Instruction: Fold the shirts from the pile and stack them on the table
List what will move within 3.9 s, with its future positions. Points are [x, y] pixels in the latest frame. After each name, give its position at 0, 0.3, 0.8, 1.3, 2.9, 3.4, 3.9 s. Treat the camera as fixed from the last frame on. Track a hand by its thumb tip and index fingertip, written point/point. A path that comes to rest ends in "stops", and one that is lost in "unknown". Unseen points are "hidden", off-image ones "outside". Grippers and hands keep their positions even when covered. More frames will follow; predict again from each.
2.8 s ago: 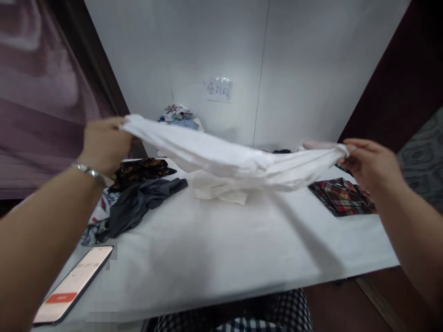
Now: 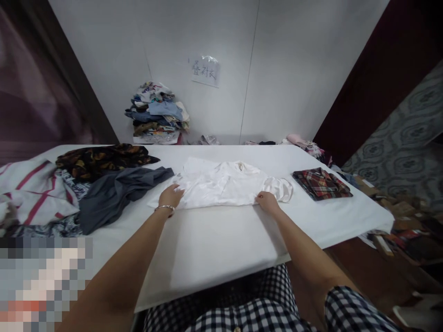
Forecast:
white satin shirt: [227, 184] [223, 184] [241, 189] [228, 195] [247, 206] [234, 210] [227, 212]
left hand: [183, 190]/[179, 186] [177, 189]/[176, 186] [176, 194]/[180, 190] [173, 223]/[175, 217] [172, 204]/[168, 206] [187, 189]/[185, 192] unknown
right hand: [257, 199]/[257, 200] [275, 179]/[276, 182] [304, 164]/[302, 162] [283, 222]/[281, 208] [309, 195]/[308, 195] [268, 177]/[272, 174] [267, 160]/[266, 161]

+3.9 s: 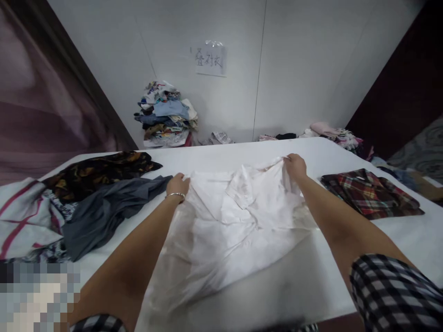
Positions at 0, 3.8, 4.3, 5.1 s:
white satin shirt: [237, 226] [252, 226] [247, 208] [244, 221]
right hand: [286, 161]/[284, 162] outside [327, 137]/[327, 139] [266, 249]/[265, 246]

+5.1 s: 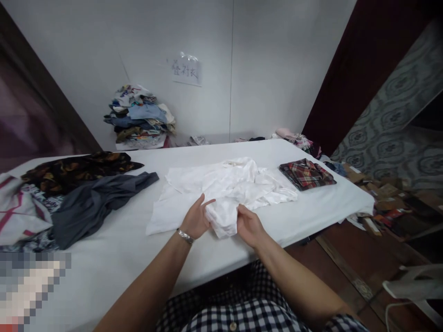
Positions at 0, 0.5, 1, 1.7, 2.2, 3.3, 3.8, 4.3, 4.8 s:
white satin shirt: [221, 193] [220, 193] [225, 190] [222, 192] [220, 192] [229, 202] [232, 201] [230, 201] [228, 200]
left hand: [207, 196]/[218, 199] [217, 224]/[219, 215] [178, 207]/[187, 207] [172, 229]/[178, 218] [166, 226]/[177, 226] [166, 202]/[168, 198] [163, 209]/[173, 206] [160, 213]/[163, 208] [165, 216]/[168, 204]
right hand: [237, 207]/[237, 206] [238, 199]/[236, 196] [254, 197]/[249, 200] [267, 203]/[266, 203] [278, 196]/[280, 196] [248, 215]/[244, 203] [248, 215]/[245, 204] [237, 205]/[235, 198] [194, 218]/[188, 215]

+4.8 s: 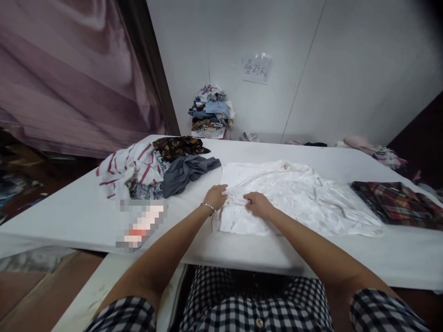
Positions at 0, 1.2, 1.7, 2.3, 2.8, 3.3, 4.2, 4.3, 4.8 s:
left hand: [225, 195]/[228, 187] [226, 217]/[228, 211] [223, 217]/[230, 214] [225, 205]/[227, 206] [222, 192]/[217, 188] [239, 221]/[237, 206] [236, 209]/[236, 203] [233, 207]/[233, 202] [229, 194]/[230, 195]
right hand: [247, 206]/[242, 201] [249, 218]/[245, 219] [253, 217]/[246, 217] [248, 213]/[236, 209] [246, 199]/[241, 191] [269, 218]/[266, 206] [306, 208]/[305, 199] [313, 205]/[311, 197] [318, 208]/[313, 204]

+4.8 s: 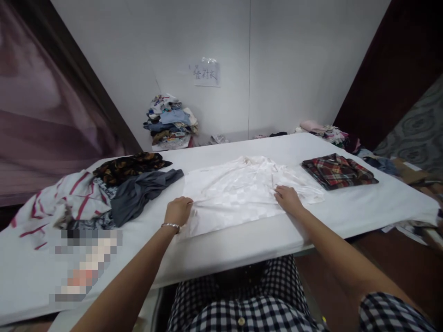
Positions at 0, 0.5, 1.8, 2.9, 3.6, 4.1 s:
left hand: [190, 204]/[192, 205] [213, 226]/[210, 213] [208, 218]/[205, 206] [207, 223]/[204, 208] [209, 222]/[205, 209] [211, 220]/[206, 208]
right hand: [276, 194]/[273, 192] [255, 207]/[253, 196] [298, 196]/[294, 194] [253, 151]/[252, 153] [249, 163]/[244, 157] [227, 181]/[228, 180]

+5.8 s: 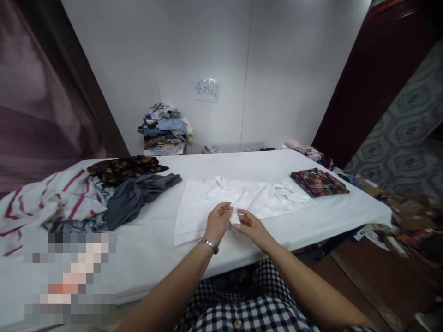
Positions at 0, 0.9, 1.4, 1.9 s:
white satin shirt: [235, 203] [241, 199] [241, 192] [248, 201]
left hand: [234, 212]/[232, 206] [197, 186]/[199, 178] [189, 181]/[193, 181] [197, 218]/[202, 219]
right hand: [235, 226]/[234, 214] [276, 111]/[278, 100] [295, 112]/[295, 97] unknown

